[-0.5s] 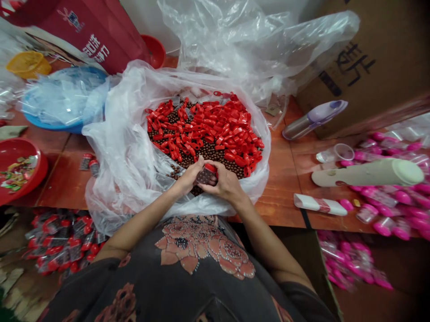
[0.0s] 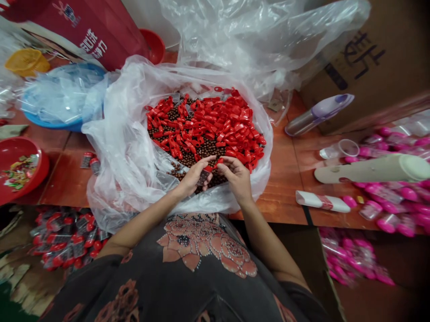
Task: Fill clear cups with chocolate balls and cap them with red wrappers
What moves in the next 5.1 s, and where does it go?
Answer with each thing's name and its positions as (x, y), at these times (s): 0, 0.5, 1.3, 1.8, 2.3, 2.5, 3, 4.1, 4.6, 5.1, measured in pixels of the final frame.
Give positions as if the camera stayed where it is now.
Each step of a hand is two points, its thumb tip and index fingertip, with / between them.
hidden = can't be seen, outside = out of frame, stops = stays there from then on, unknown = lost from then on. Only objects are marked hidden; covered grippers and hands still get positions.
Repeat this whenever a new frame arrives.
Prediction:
red plastic cap: (211, 166) (202, 164) (207, 167) (208, 169) (208, 168) (207, 168) (205, 169) hidden hidden hidden
left hand: (209, 162)/(215, 156) (194, 153)/(209, 153) (199, 154)/(214, 155) (205, 157)/(216, 158) (207, 158)/(216, 161) (209, 158)/(217, 158) (205, 159)/(214, 166) (71, 161)/(81, 160) (82, 181)/(73, 180) (25, 182)/(14, 167)
right hand: (220, 164)/(220, 158) (197, 180)/(199, 159) (211, 168)/(204, 165) (212, 171)/(206, 168) (212, 171)/(206, 167) (202, 179)/(203, 160) (199, 184)/(205, 163) (187, 188)/(183, 176) stops

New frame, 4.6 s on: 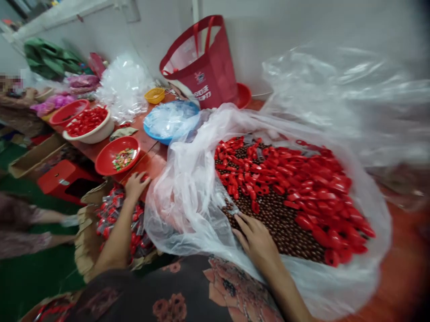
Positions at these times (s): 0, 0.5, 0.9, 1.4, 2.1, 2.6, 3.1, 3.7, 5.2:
small clear plastic cup: hidden hidden hidden (254, 144) (247, 153) (261, 204) (281, 216) (286, 220) (269, 227)
left hand: (153, 177)/(148, 173) (134, 167)/(133, 155) (256, 143)/(259, 145) (255, 150)/(260, 146) (250, 158)/(251, 150) (260, 209)/(263, 196) (284, 219)/(281, 207) (285, 225)/(288, 213) (270, 231)/(272, 223)
right hand: (236, 229)/(234, 216) (237, 228)/(234, 214) (240, 231)/(238, 216) (240, 229)/(239, 215) (245, 229)/(243, 217) (285, 235)/(280, 224) (330, 246)/(321, 232) (322, 236)/(313, 219) (323, 237)/(326, 229)

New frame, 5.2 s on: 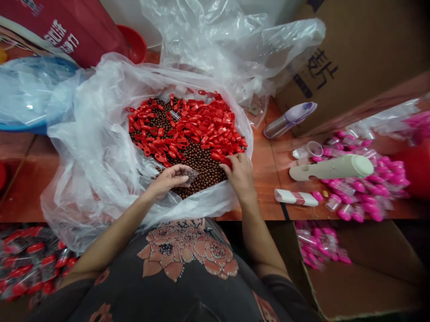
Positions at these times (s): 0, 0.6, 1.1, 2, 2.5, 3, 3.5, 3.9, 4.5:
small clear plastic cup: (189, 175) (199, 178) (205, 176) (207, 180) (212, 183) (217, 185) (219, 179) (215, 177) (210, 181)
red plastic cap: (224, 160) (216, 165) (216, 168) (218, 176) (222, 181) (227, 183) (230, 180) (225, 175) (216, 174)
left hand: (189, 178)/(192, 171) (201, 181)/(206, 173) (207, 179)/(210, 172) (212, 183)/(215, 174) (217, 189)/(221, 180) (221, 190)/(224, 181) (223, 183)/(225, 168) (219, 182)/(220, 170) (215, 186)/(210, 159)
right hand: (222, 162)/(223, 156) (216, 167)/(215, 160) (215, 171)/(214, 162) (216, 180)/(218, 173) (220, 185)/(222, 178) (224, 187)/(226, 181) (231, 190)/(231, 175) (229, 177)/(228, 166) (206, 189)/(214, 170)

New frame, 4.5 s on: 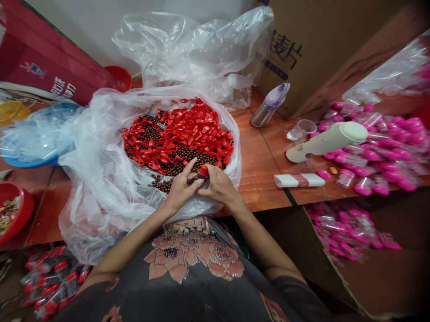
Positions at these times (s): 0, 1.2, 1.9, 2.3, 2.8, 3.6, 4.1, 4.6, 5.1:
small clear plastic cup: (199, 178) (185, 188) hidden hidden hidden hidden hidden hidden hidden
red plastic cap: (203, 171) (185, 179) hidden hidden hidden hidden hidden hidden hidden
small clear plastic cup: (160, 126) (160, 126) (160, 126) (160, 126) (165, 127) (187, 165) (192, 158) (187, 160) (182, 164)
red plastic cap: hidden hidden hidden hidden hidden (213, 154) (215, 161) (205, 161) (201, 160)
left hand: (202, 181)/(195, 158) (182, 171)/(190, 168) unknown
right hand: (198, 187)/(201, 167) (183, 195)/(183, 178) unknown

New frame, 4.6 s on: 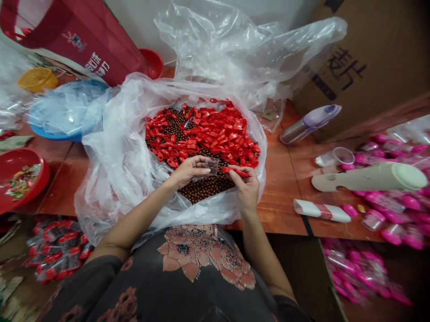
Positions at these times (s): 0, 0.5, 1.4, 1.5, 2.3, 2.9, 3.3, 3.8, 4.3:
small clear plastic cup: (212, 165) (204, 168) (207, 175) (206, 175) (200, 177) (201, 178) (202, 174) (206, 183) (198, 191)
red plastic cap: (230, 170) (226, 168) (213, 169) (211, 170) (208, 173) (203, 173) (207, 169) (206, 172) (198, 182)
left hand: (211, 172)/(211, 163) (205, 174)/(207, 163) (207, 178)/(210, 172) (208, 179)/(210, 172) (205, 178)/(206, 170) (207, 179)/(210, 172) (204, 174)/(207, 165) (201, 170)/(205, 164) unknown
right hand: (232, 172)/(238, 170) (230, 172)/(230, 165) (216, 176)/(214, 167) (215, 176)/(213, 168) (220, 170)/(218, 171) (206, 174)/(200, 172) (219, 173)/(219, 168) (200, 188)/(206, 164) (191, 196)/(199, 177)

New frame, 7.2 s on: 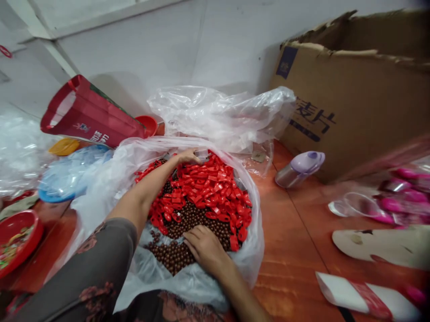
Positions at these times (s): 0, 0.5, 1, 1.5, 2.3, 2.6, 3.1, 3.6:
small clear plastic cup: (201, 157) (156, 192) (152, 203) (153, 207) (194, 221) (198, 219) (191, 225) (181, 231)
left hand: (201, 163)/(204, 157) (154, 203)/(161, 190) (153, 217)/(156, 213) (157, 213)/(159, 204) (197, 225)/(197, 217) (201, 222)/(198, 214) (188, 230)/(192, 219) (177, 239)/(182, 224)
right hand: (187, 241)/(183, 236) (189, 240)/(183, 237) (195, 222)/(190, 218) (185, 257)/(184, 258) (212, 239)/(205, 235) (218, 234)/(209, 230) (208, 230)/(203, 225) (199, 225)/(198, 220)

